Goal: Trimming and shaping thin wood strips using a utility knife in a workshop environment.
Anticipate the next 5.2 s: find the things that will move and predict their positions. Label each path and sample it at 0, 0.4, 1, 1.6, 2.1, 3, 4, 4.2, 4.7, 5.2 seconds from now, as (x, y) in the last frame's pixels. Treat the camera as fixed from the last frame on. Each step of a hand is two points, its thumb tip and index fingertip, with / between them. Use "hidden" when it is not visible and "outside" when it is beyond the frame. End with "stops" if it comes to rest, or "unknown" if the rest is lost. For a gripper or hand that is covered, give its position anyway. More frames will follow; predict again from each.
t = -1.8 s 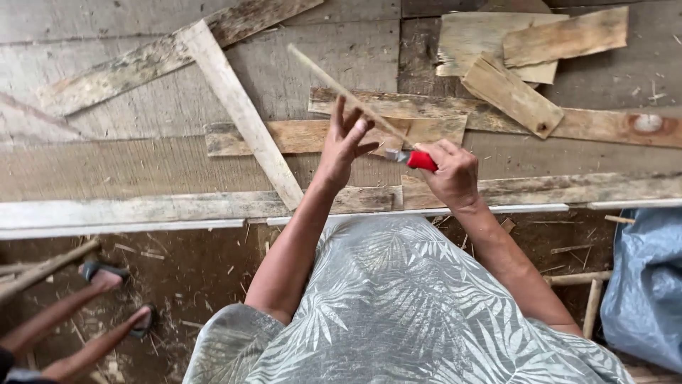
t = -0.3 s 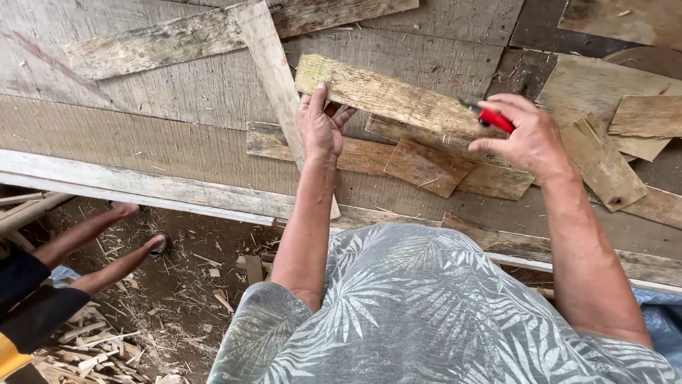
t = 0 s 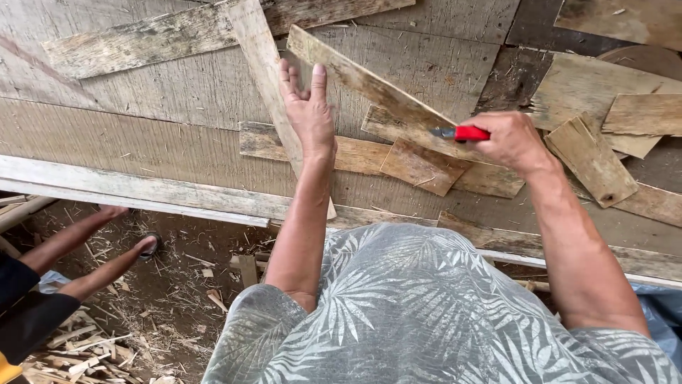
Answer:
red utility knife: (465, 133) (460, 99) (351, 67) (321, 54) (325, 54) (349, 62) (329, 58) (316, 55) (317, 53) (329, 56)
left hand: (317, 71)/(284, 60) (370, 98)/(341, 72) (371, 99)/(330, 74) (359, 105)/(333, 77) (358, 105)/(333, 78) (368, 96)/(327, 73) (347, 97)/(329, 83) (356, 111)/(332, 93) (359, 107)/(331, 86) (351, 101)/(329, 81)
right hand: (464, 136)/(463, 137) (478, 105)/(459, 101) (363, 76)/(354, 57) (333, 60)/(325, 49) (337, 63)/(329, 53) (365, 68)/(356, 55) (342, 67)/(337, 49) (329, 65)/(321, 49) (331, 64)/(323, 50) (341, 65)/(336, 53)

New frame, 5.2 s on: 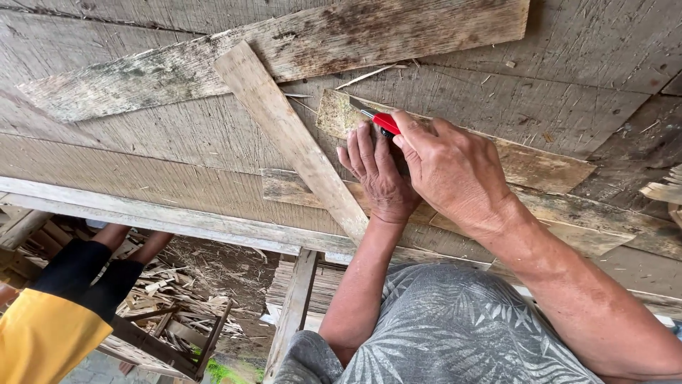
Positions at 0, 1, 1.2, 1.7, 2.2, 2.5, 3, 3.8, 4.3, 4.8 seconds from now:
red utility knife: (385, 122) (390, 115) (390, 116) (409, 122) (429, 126) (439, 132) (468, 131) (528, 150) (564, 162) (596, 169)
thin wood strip with yellowish end: (453, 147) (437, 141) (434, 140) (441, 135) (442, 134) (444, 138) (447, 135) (450, 139) (455, 142) (458, 143)
left hand: (406, 151)/(379, 129) (434, 152)/(384, 125) (441, 150)/(387, 123) (447, 140)/(392, 118) (449, 139)/(394, 116) (449, 137)/(394, 116) (453, 137)/(398, 113) (452, 135)/(399, 112) (451, 137)/(398, 115) (448, 136)/(398, 120)
right hand: (402, 141)/(394, 113) (407, 130)/(393, 100) (409, 130)/(394, 103) (429, 135)/(414, 114) (449, 143)/(437, 123) (461, 145)/(446, 125) (498, 148)/(476, 125) (549, 168)/(534, 140) (585, 178)/(568, 151) (616, 186)/(603, 158)

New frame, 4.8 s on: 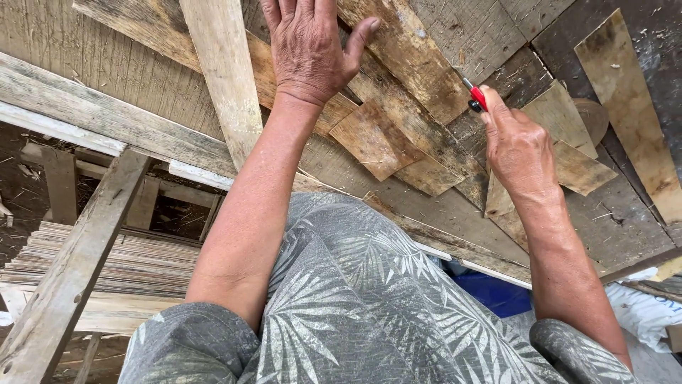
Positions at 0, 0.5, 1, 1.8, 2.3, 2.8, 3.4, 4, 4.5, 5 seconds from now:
red utility knife: (477, 97) (490, 117) (487, 142) (490, 122) (526, 344) (521, 365) (516, 305) (507, 289) (504, 283) (494, 279)
thin wood strip with yellowish end: (386, 30) (387, 29) (380, 17) (379, 55) (444, 266) (442, 322) (414, 257) (409, 247) (418, 246) (401, 249)
left hand: (378, 18)/outside (377, 17)/outside (373, 18)/outside (356, 45)/(369, 17) (363, 286)/(356, 274) (367, 353)/(363, 343) (318, 205)/(320, 188) (311, 183)/(305, 192) (312, 218)/(314, 217) (311, 231)/(338, 183)
right hand: (485, 115)/(486, 87) (497, 134)/(498, 109) (472, 147)/(475, 151) (456, 128)/(469, 118) (483, 313)/(497, 318) (494, 336)/(502, 338) (485, 283)/(493, 285) (477, 272)/(486, 271) (490, 270)/(486, 259) (468, 262)/(483, 266)

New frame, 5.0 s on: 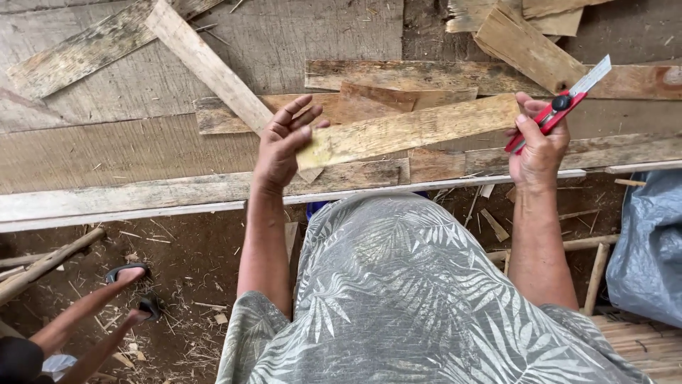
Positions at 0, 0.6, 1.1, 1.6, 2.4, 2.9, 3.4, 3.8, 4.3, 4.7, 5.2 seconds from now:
red utility knife: (558, 107) (466, 87) (466, 90) outside outside outside outside outside outside outside outside
thin wood strip with yellowish end: (410, 130) (377, 40) (357, 28) outside outside outside outside outside outside outside outside
left hand: (308, 133)/(312, 101) (374, 134)/(367, 117) (403, 82)/(389, 75) outside outside outside outside outside outside outside outside
right hand: (519, 116)/(530, 104) (441, 97)/(445, 91) (437, 103)/(445, 106) outside outside outside outside outside outside outside outside

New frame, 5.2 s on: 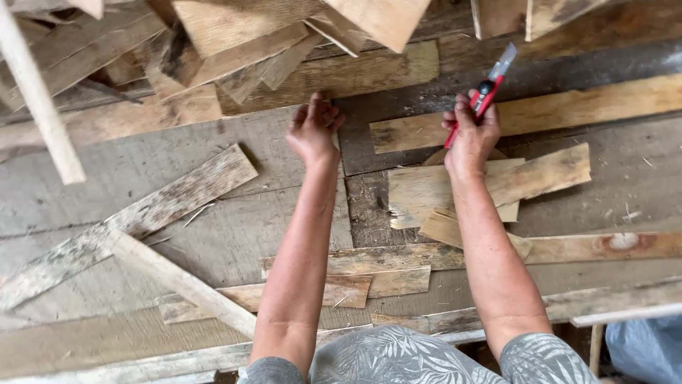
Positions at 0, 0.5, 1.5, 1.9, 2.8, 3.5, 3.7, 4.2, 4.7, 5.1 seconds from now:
red utility knife: (483, 94) (497, 98) (507, 105) (500, 94) (493, 57) (496, 53) (497, 55) (499, 61) (494, 64) (488, 65)
thin wood strip with yellowish end: (330, 79) (372, 93) (411, 85) (385, 83) (360, 74) (360, 72) (362, 75) (361, 76) (360, 75) (359, 69)
left hand: (316, 94)/(322, 105) (336, 116)/(335, 126) (232, 116)/(213, 112) (260, 103)/(263, 107) (287, 107)/(268, 88) (288, 108)/(267, 90) (290, 107)/(267, 89) (291, 108)/(260, 86) stops
right hand: (461, 102)/(475, 91) (475, 98)/(484, 90) (500, 85)/(506, 86) (489, 79)/(495, 77) (464, 68)/(473, 62) (459, 62)/(468, 62) (462, 63)/(470, 61) (459, 68)/(471, 65) (459, 73)/(468, 67) (457, 80)/(467, 66)

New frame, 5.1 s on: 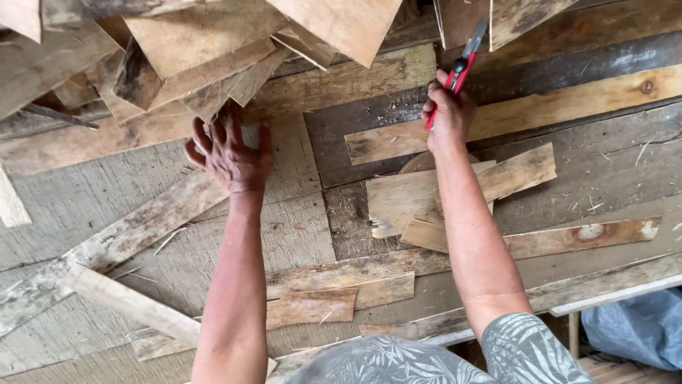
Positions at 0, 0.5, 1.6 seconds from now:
red utility knife: (457, 75) (459, 88) (445, 103)
left hand: (264, 124)/(234, 102) (353, 111)/(344, 77) (343, 100)/(348, 75)
right hand: (429, 90)/(437, 75) (437, 103)/(438, 105) (445, 116)/(450, 102)

